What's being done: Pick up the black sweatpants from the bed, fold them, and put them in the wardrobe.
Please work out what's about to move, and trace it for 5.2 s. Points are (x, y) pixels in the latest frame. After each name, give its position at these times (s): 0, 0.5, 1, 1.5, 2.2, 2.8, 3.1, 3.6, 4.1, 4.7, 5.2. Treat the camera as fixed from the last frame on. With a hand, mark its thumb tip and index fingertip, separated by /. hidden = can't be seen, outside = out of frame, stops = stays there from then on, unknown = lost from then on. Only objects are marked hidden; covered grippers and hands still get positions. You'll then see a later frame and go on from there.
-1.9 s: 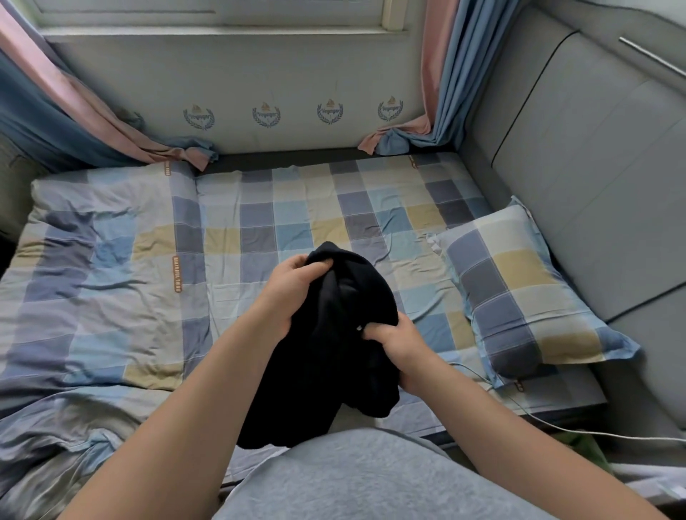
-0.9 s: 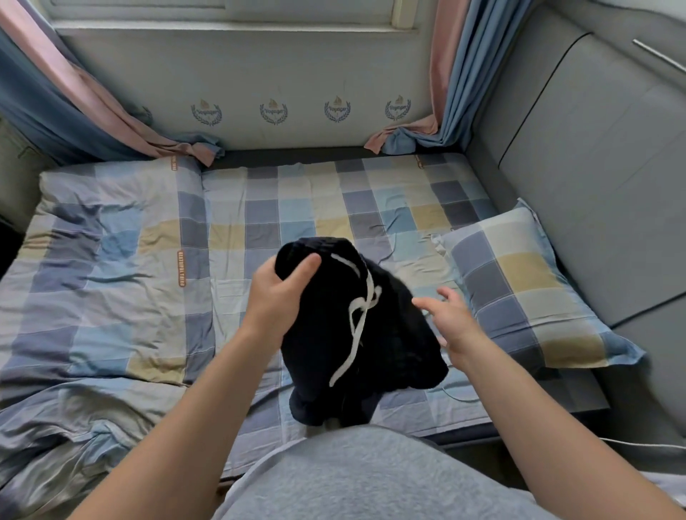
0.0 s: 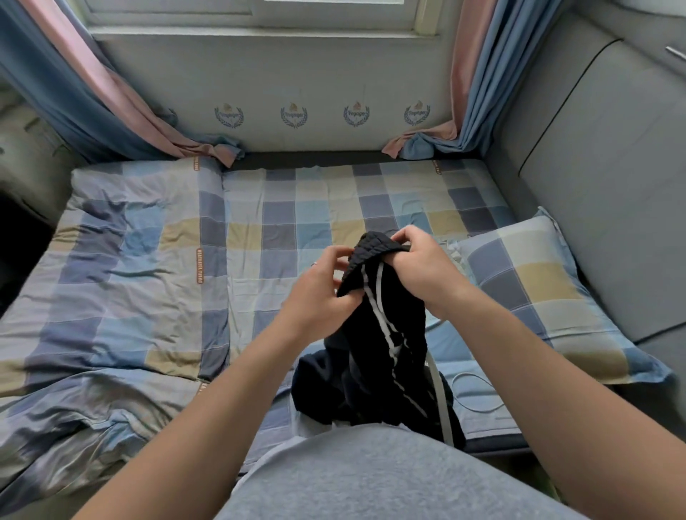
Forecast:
black sweatpants: (375, 348) (373, 323) (360, 348) (340, 355) (355, 348) (347, 312) (354, 201) outside outside outside outside
left hand: (364, 286)/(360, 254) (343, 339)/(343, 331) (315, 277)/(315, 271) (343, 283)/(339, 274) (251, 322)/(266, 316) (269, 265)/(268, 237) (233, 71)/(222, 66) outside unknown
right hand: (382, 251)/(383, 249) (432, 257)/(424, 233) (427, 333)/(435, 322) (393, 294)/(381, 290) (465, 303)/(449, 291) (452, 251)/(455, 223) (513, 72)/(518, 76) outside unknown

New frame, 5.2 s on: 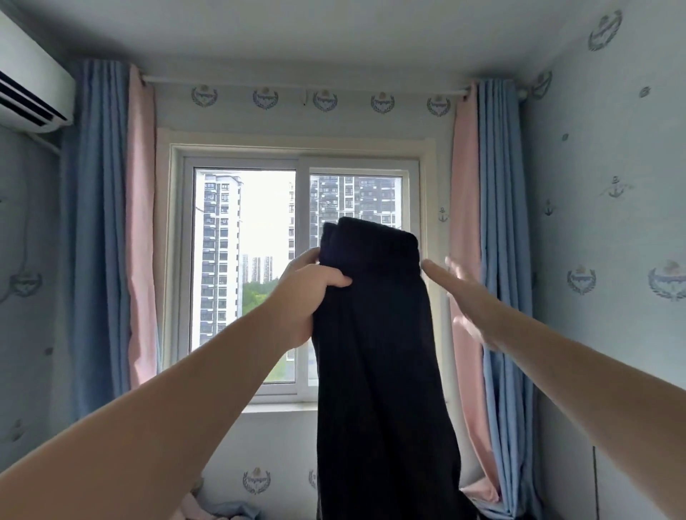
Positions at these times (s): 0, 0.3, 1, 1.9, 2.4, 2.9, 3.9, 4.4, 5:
black sweatpants: (381, 381) (325, 391) (195, 373) hidden hidden hidden outside outside outside
left hand: (345, 287)/(353, 259) (282, 318)/(299, 294) (170, 288)/(178, 267) unknown
right hand: (419, 260)/(436, 257) (358, 315)/(344, 323) (244, 280)/(249, 270) outside unknown

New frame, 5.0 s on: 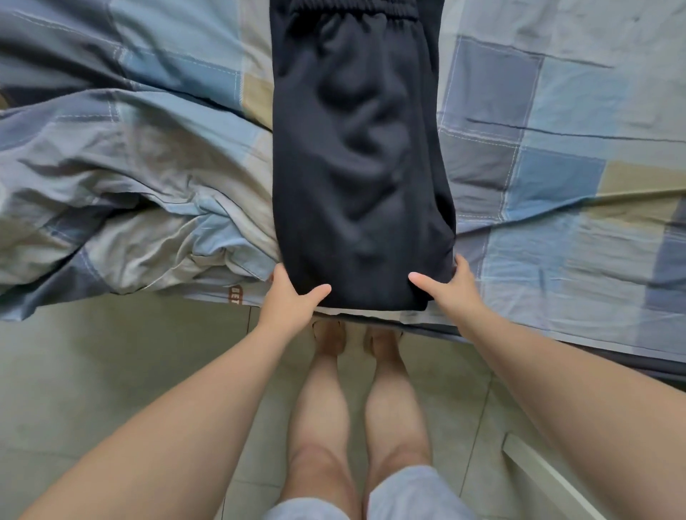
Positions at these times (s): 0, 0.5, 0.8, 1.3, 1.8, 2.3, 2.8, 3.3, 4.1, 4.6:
black sweatpants: (362, 161) (366, 177) (370, 238) (374, 185) (392, 123) (377, 143) (379, 144) (385, 181) outside outside
left hand: (327, 286)/(297, 265) (320, 314)/(321, 327) (317, 396)/(314, 410) (310, 246)/(302, 261) (363, 27)/(358, 28) (372, 135)/(360, 87) (361, 130)/(292, 86) (366, 139)/(318, 141) (388, 510)/(343, 438) unknown
right hand: (407, 272)/(450, 257) (422, 300)/(423, 309) (431, 380)/(440, 395) (487, 244)/(488, 257) (472, 77)/(460, 78) (401, 143)/(430, 108) (436, 122)/(451, 129) (435, 172)/(429, 191) outside unknown

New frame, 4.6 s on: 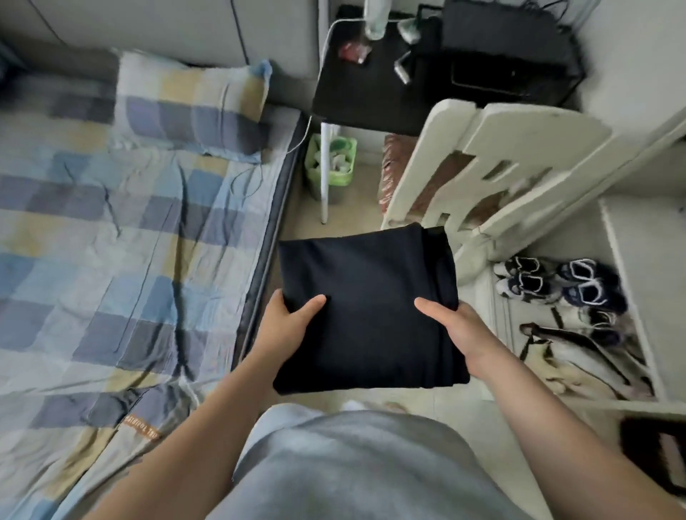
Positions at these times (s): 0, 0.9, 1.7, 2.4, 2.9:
black sweatpants: (367, 311) outside outside outside outside
left hand: (323, 297)/(305, 294) outside outside outside outside
right hand: (415, 303)/(412, 299) outside outside outside outside

